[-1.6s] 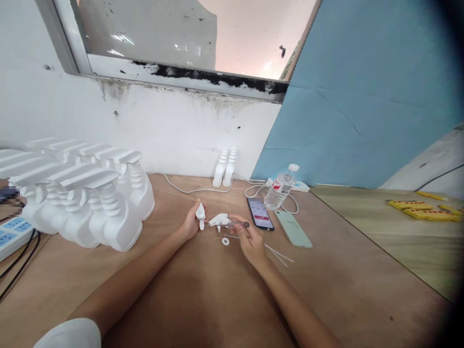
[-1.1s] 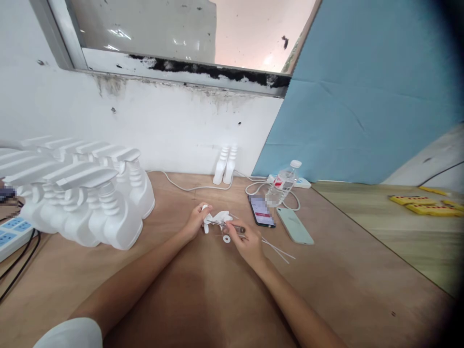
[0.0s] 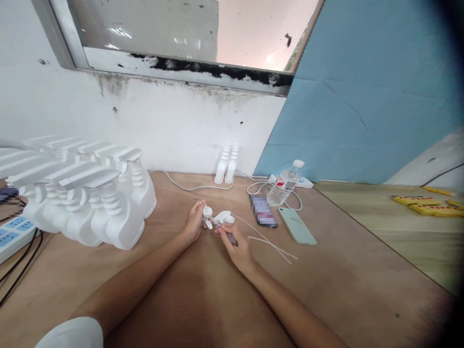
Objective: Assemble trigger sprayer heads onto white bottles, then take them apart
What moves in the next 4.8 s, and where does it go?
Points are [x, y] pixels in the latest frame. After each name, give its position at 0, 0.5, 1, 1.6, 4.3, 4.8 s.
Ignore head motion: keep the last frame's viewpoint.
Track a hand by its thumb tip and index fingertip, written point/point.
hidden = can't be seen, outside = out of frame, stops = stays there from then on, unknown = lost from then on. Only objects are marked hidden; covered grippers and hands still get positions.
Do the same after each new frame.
metal tweezers: [227, 234] [240, 235] [243, 232] [241, 233] hidden [256, 211]
white plastic bottle: hidden hidden hidden hidden [205, 161] [217, 162]
left hand: [206, 201]/[205, 209] [213, 209]/[210, 213] [217, 218]/[213, 219] [146, 158]/[134, 147] [208, 167]/[201, 160] [220, 166]/[211, 162]
right hand: [221, 232]/[220, 231] [233, 231]/[231, 231] [237, 228]/[235, 224] [235, 229]/[230, 223] unknown

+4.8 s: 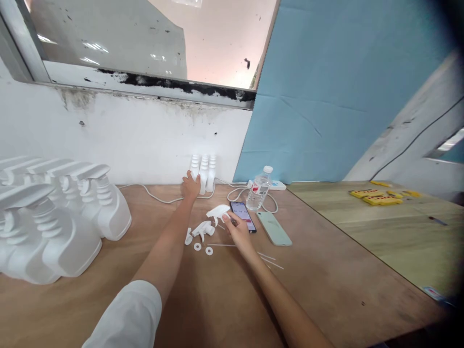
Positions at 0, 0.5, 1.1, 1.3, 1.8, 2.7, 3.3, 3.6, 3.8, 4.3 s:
metal tweezers: [232, 219] [230, 222] [220, 246] [216, 249] [214, 250] [193, 261] [201, 258] [210, 254] [216, 251] [220, 247]
white trigger sprayer head: [218, 213] [218, 211] [179, 236] [179, 235] [182, 240] [177, 233] [178, 232] [175, 232] [181, 235] [178, 240]
thin plastic dip tube: hidden [249, 249] [245, 259] stops
left hand: [198, 176]/[190, 172] [190, 199]/[187, 192] [175, 223]/[182, 232] [175, 223]/[178, 232] [186, 230]/[183, 235] [171, 220]/[176, 230] [179, 227]/[175, 227] [173, 223]/[172, 226] [185, 237]/[183, 231] [184, 240]/[185, 234]
right hand: [223, 214]/[221, 214] [221, 218]/[221, 211] [213, 240]/[204, 236] [213, 245]/[202, 235] [209, 245]/[205, 249] [194, 260]/[181, 253] [200, 255]/[189, 253] [206, 250]/[195, 249] [211, 245]/[202, 245] [213, 242]/[207, 244]

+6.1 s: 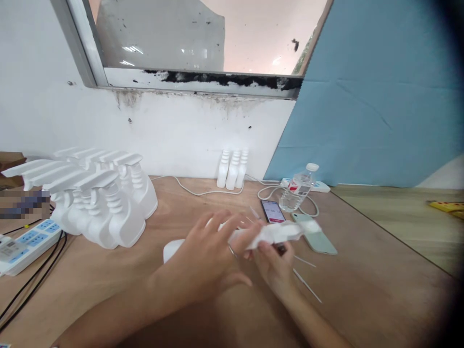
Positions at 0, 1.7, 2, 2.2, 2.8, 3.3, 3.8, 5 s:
metal tweezers: [278, 248] hidden hidden [267, 222] [251, 233] [251, 233] [247, 238] [238, 251]
white trigger sprayer head: [283, 232] [290, 200] [263, 208] [255, 214] [237, 223] [209, 219] [208, 229] [205, 231]
white plastic bottle: [196, 249] [203, 166] [211, 168] stops
thin plastic dip tube: hidden [290, 260] [289, 272] [306, 261] [292, 257] [292, 258] hidden hidden
left hand: [250, 275]/[257, 229] [204, 172]/[196, 166] [214, 175]/[205, 168] [216, 175]/[208, 171] [230, 228]/[228, 213] [204, 214]/[206, 219] [209, 216]/[206, 224] [207, 217]/[203, 224]
right hand: [256, 239]/[256, 230] [293, 209]/[294, 213] [264, 213]/[268, 223] [257, 217]/[257, 224] [238, 230]/[238, 223] [245, 231]/[236, 221] [240, 238]/[236, 236] [230, 248]/[222, 246]

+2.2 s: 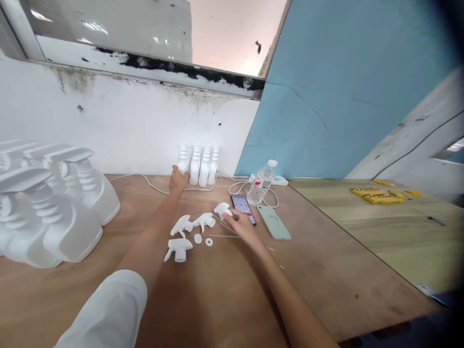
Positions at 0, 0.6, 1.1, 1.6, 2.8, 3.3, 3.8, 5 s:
metal tweezers: [233, 217] [218, 229] [218, 229] [212, 235] [202, 249] [196, 261] [221, 250] [228, 239]
white trigger sprayer head: [223, 210] [203, 220] [176, 218] [175, 229] [171, 232] [174, 233] [172, 226] [177, 235]
thin plastic dip tube: [265, 249] [253, 248] [252, 249] hidden hidden hidden hidden hidden
left hand: [188, 172]/[179, 168] [197, 226]/[196, 211] [170, 214]/[174, 219] [176, 216]/[174, 224] [174, 216]/[171, 224] [175, 216]/[175, 226] [173, 212]/[172, 222] [102, 175]/[97, 165]
right hand: [225, 212]/[225, 219] [205, 227]/[206, 220] [211, 228]/[204, 219] [205, 236]/[202, 234] [195, 247]/[186, 247] [188, 256]/[177, 248] [207, 239]/[196, 233] [213, 229]/[203, 234]

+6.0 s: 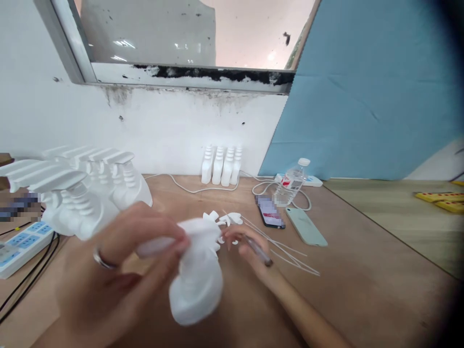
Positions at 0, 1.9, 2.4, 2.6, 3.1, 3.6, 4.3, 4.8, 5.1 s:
metal tweezers: [255, 247] [344, 218] [278, 219] [279, 219] [274, 221] [262, 230] [240, 246] [231, 253] [234, 249]
white trigger sprayer head: [178, 237] [318, 190] [268, 206] [269, 204] [263, 207] [247, 210] [195, 218] [200, 228] [203, 228]
white plastic bottle: [197, 280] [192, 171] [195, 164] [201, 163] stops
thin plastic dip tube: hidden [296, 255] [310, 261] [310, 264] [308, 264] [305, 267] [290, 256] stops
left hand: [186, 249]/[193, 246] [191, 178]/[185, 168] [199, 173]/[189, 165] [204, 173]/[196, 165] [197, 177]/[190, 170] [205, 230]/[207, 219] [190, 210]/[194, 216] [200, 218]/[198, 222] [204, 222]/[203, 225]
right hand: [243, 248]/[227, 236] [326, 199]/[326, 206] [269, 211]/[267, 209] [271, 211]/[267, 208] [265, 214]/[261, 211] [250, 219]/[249, 210] [227, 236]/[221, 225] [218, 247]/[215, 246] [221, 242]/[223, 250]

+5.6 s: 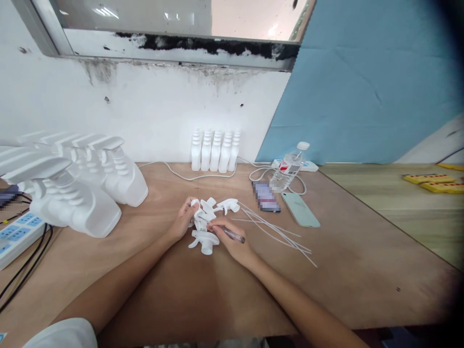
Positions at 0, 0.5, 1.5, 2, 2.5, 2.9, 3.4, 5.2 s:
metal tweezers: [228, 233] [222, 243] [221, 263] [184, 282] [258, 256] [253, 235] [252, 196] [324, 180]
white trigger sprayer head: [199, 213] [197, 212] [181, 200] [186, 210] [182, 208] stops
white trigger sprayer head: hidden hidden hidden hidden [100, 143] [115, 145] [202, 169] [298, 156]
white plastic bottle: [130, 182] [130, 182] [130, 182] [130, 182] [130, 182] [133, 182] [223, 258] [170, 160]
white ring gasket: hidden hidden [157, 259] [160, 264] [230, 242] [230, 231] hidden [236, 231]
left hand: [198, 203]/[197, 208] [193, 201]/[196, 206] [183, 191]/[182, 196] [191, 201]/[191, 204] [160, 163]/[161, 158] [126, 154]/[130, 147] [202, 185]/[194, 149] [167, 159]/[174, 161]
right hand: [215, 227]/[209, 229] [210, 235]/[201, 231] [201, 260]/[194, 251] [165, 284]/[169, 285] [242, 246]/[235, 246] [236, 225]/[227, 222] [215, 196]/[215, 192] [304, 168]/[294, 171]

